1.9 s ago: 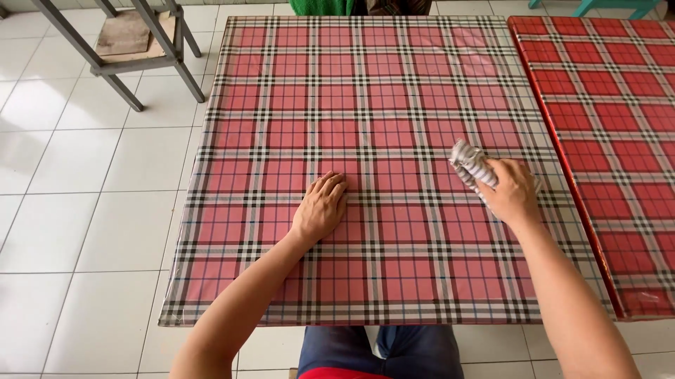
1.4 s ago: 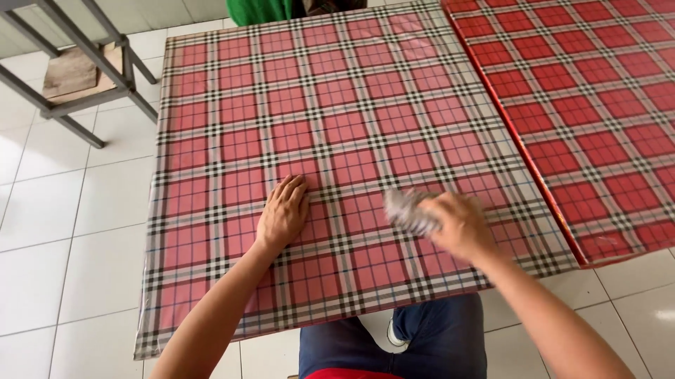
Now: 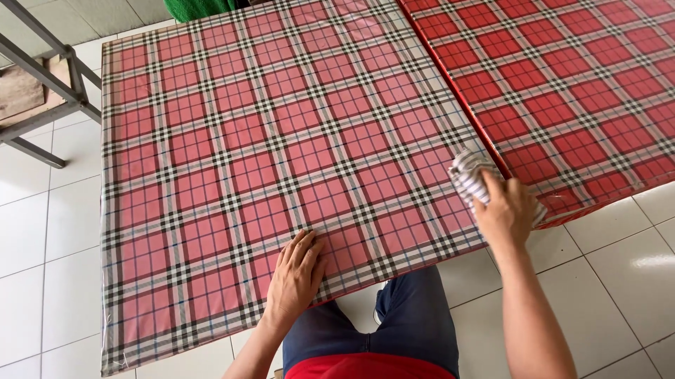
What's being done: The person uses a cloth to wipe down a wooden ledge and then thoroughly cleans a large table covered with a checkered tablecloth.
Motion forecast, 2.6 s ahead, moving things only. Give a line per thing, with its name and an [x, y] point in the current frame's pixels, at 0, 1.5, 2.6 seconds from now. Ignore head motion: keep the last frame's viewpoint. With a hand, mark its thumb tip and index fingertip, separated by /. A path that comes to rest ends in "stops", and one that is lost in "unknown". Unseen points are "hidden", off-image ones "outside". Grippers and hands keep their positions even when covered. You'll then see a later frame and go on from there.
striped white and grey cloth: [485, 186] [438, 205] [431, 178]
right hand: [474, 199]/[485, 174] [440, 220]/[438, 196] [434, 189]/[426, 165]

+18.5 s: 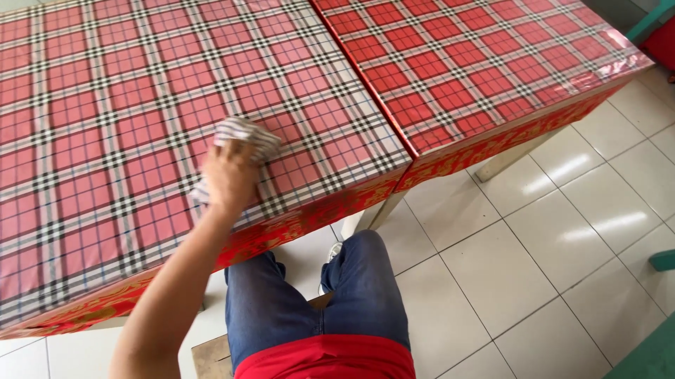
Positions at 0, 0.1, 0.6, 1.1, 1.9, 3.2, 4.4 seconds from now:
striped white and grey cloth: [236, 154] [266, 159] [257, 173] [339, 119] [309, 163] [310, 173] [341, 158]
left hand: [250, 159]/[251, 153] [275, 169]/[277, 160] [257, 193]/[256, 150] [187, 220]/[179, 206] stops

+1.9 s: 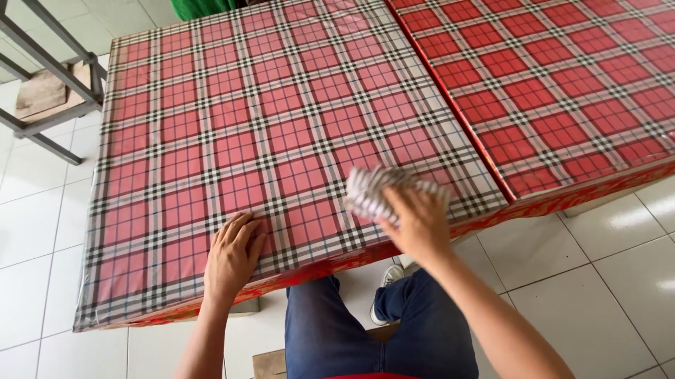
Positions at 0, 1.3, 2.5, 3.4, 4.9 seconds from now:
striped white and grey cloth: [390, 195] [388, 203] [423, 190] [446, 178] [454, 149]
right hand: [383, 213]/[388, 183] [394, 218]/[389, 197] [428, 203]/[423, 181] [453, 189]/[448, 171] [447, 159]/[455, 142]

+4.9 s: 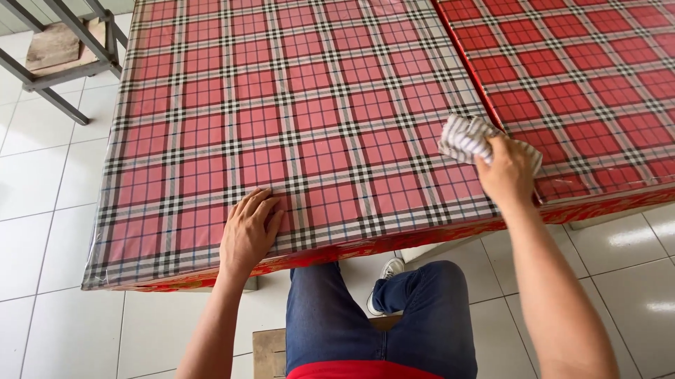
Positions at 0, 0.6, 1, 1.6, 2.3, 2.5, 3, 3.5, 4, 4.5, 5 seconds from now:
striped white and grey cloth: [483, 146] [462, 149] [428, 177] [414, 184] [396, 166] [436, 139] [412, 144] [384, 184] [467, 157] [462, 80] [485, 139]
right hand: [474, 155]/[484, 139] [460, 161]/[461, 137] [434, 189]/[426, 166] [421, 194]/[413, 169] [404, 177]/[397, 160] [432, 150]/[435, 135] [409, 162]/[407, 144] [388, 199]/[374, 180] [459, 171]/[464, 146] [451, 86]/[457, 71] [481, 160]/[482, 131]

